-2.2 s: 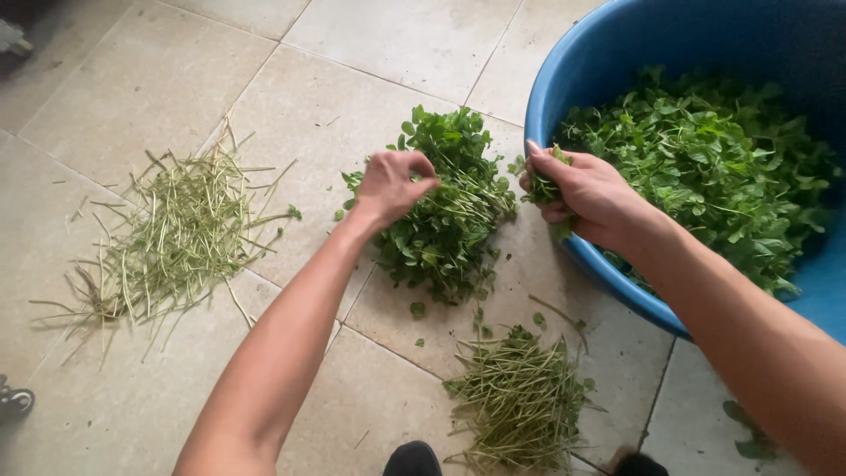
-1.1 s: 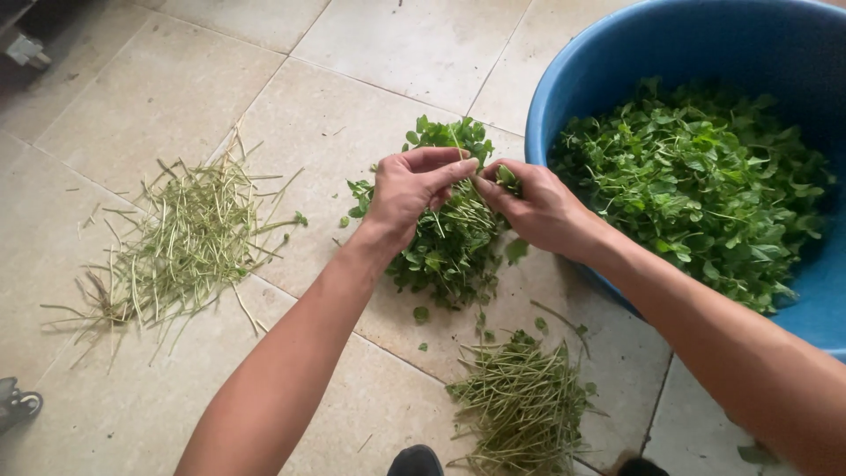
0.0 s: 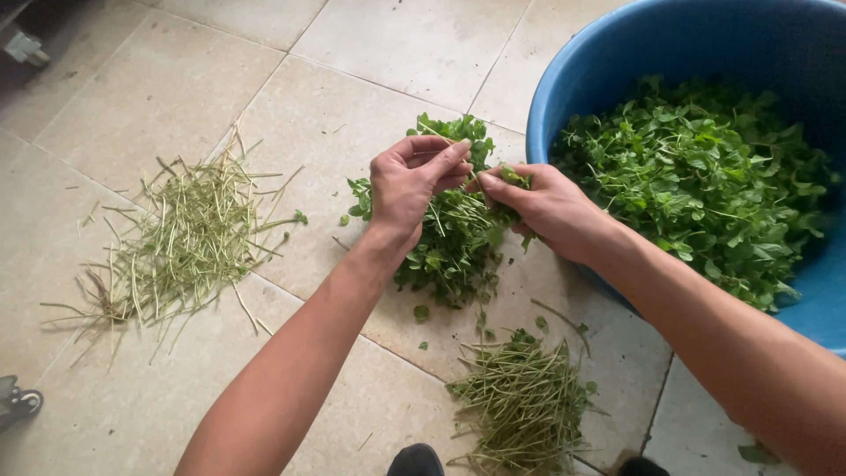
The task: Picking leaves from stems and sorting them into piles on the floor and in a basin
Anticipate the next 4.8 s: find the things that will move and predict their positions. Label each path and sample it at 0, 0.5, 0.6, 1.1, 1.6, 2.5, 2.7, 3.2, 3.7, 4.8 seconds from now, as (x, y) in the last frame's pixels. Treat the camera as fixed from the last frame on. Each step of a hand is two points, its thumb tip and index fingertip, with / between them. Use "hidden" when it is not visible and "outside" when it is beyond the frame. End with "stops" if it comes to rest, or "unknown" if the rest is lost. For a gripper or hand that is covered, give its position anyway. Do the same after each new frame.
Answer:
handful of plucked green leaves: (510, 185) (539, 196) (550, 194) (550, 194) (535, 181) (523, 171) (514, 179) (512, 184) (539, 196) (549, 212)
leafy herb sprig: (468, 164) (441, 169) hidden hidden hidden hidden hidden hidden hidden hidden
leafy herb sprig: hidden hidden hidden (440, 222) (435, 172) (477, 170) (477, 170) (475, 176) (476, 243) hidden
left hand: (463, 140)/(449, 144) (437, 154)/(428, 157) (471, 232)/(460, 226) (434, 237)/(441, 221) (429, 150)/(425, 146) (466, 160)/(456, 152) (469, 161)/(457, 152) (464, 146)/(454, 143) (482, 229)/(480, 221) (445, 204)/(452, 199)
right hand: (479, 181)/(475, 189) (512, 167)/(507, 178) (528, 151)/(523, 161) (549, 146)/(541, 161) (500, 174)/(497, 178) (494, 172)/(487, 169) (482, 181)/(479, 186) (483, 190)/(476, 193) (523, 149)/(514, 166) (514, 168)/(509, 179)

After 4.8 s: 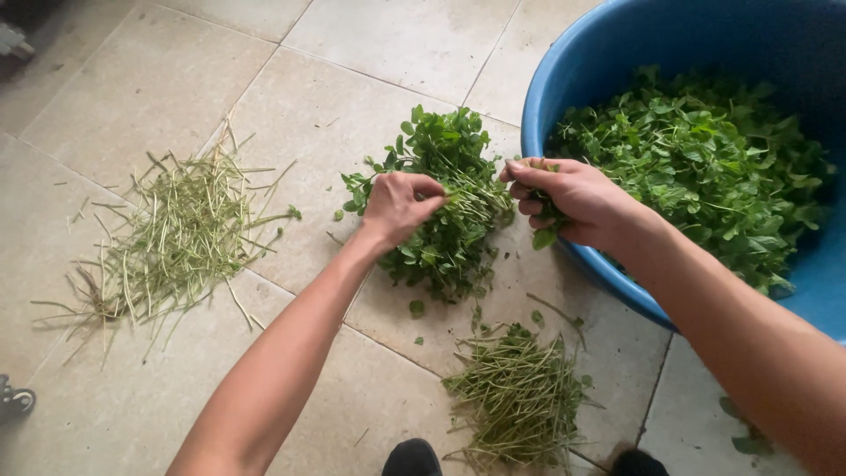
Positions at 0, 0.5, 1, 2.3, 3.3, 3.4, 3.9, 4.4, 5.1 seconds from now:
handful of plucked green leaves: (546, 209) (526, 181) (526, 187) (557, 188) (554, 205) (550, 204) (527, 151) (511, 181) (542, 166)
small leafy herb sprig: (452, 197) (486, 187) (485, 189) hidden hidden hidden hidden hidden hidden
long-stemmed herb sprig: hidden hidden hidden hidden (433, 149) (440, 141) (483, 179) (496, 239) (491, 206)
left hand: (442, 200)/(448, 195) (483, 198)/(476, 185) (461, 202)/(470, 191) (458, 286)/(458, 282) (414, 156)/(415, 150) (424, 157)/(426, 147) (474, 185)/(481, 168) (482, 155)/(484, 159) (450, 126)/(461, 138)
right hand: (511, 164)/(506, 175) (490, 172)/(487, 166) (500, 203)/(507, 211) (544, 137)/(534, 151) (516, 158)/(512, 173) (510, 159)/(503, 171) (488, 150)/(493, 152) (485, 184)/(480, 190) (512, 134)/(507, 164)

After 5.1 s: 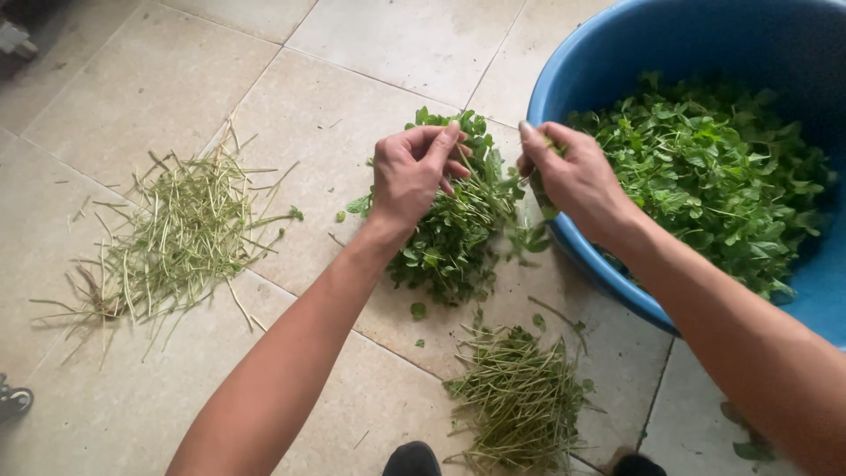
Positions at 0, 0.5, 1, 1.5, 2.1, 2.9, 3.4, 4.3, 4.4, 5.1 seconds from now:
handful of plucked green leaves: (546, 165) (512, 193) (535, 165) (519, 182) (522, 199) (537, 163) (514, 183) (523, 187) stops
long-stemmed herb sprig: (496, 205) (480, 211) (492, 201) (505, 225) (488, 204) (473, 183) (473, 176) (456, 160) (450, 154) (443, 147)
left hand: (455, 124)/(465, 137) (442, 120)/(453, 133) (476, 147)/(467, 138) (477, 147)/(468, 139) (449, 123)/(440, 120) (467, 146)/(453, 136) (468, 149)/(458, 142) (438, 127)/(430, 130) (432, 123)/(423, 128) (420, 114)/(412, 124)
right hand: (516, 133)/(511, 163) (483, 200)/(478, 198) (507, 160)/(503, 182) (489, 187)/(483, 188) (491, 212)/(487, 219) (512, 164)/(508, 179) (485, 187)/(478, 185) (492, 190)/(486, 179) (491, 189)/(487, 178) (493, 201)/(484, 203)

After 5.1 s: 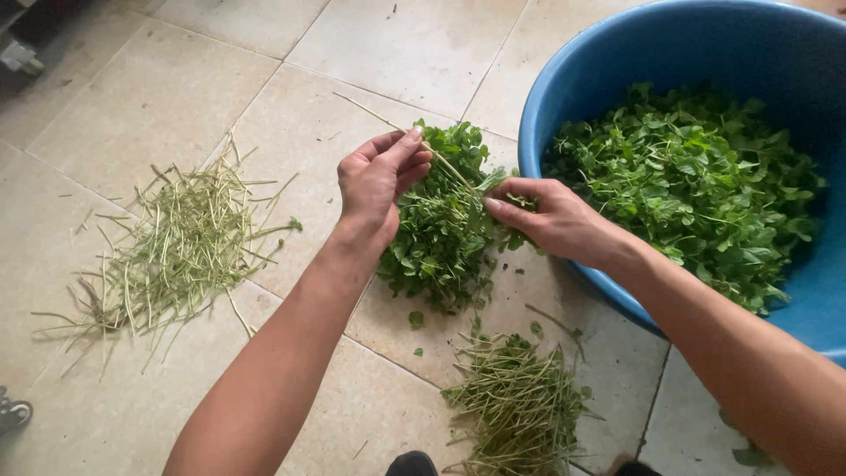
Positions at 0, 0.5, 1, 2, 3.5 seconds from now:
handful of plucked green leaves: (520, 202) (542, 178) (531, 170) (561, 177) (524, 172)
leafy herb sprig: hidden hidden hidden (431, 194) (497, 213)
left hand: (417, 127)/(410, 137) (432, 131)/(422, 136) (479, 147)/(471, 147) (421, 189)/(428, 195) (479, 153)/(480, 146)
right hand: (488, 210)/(480, 213) (514, 168)/(513, 174) (499, 169)/(498, 159) (573, 126)/(558, 135) (497, 176)/(487, 175)

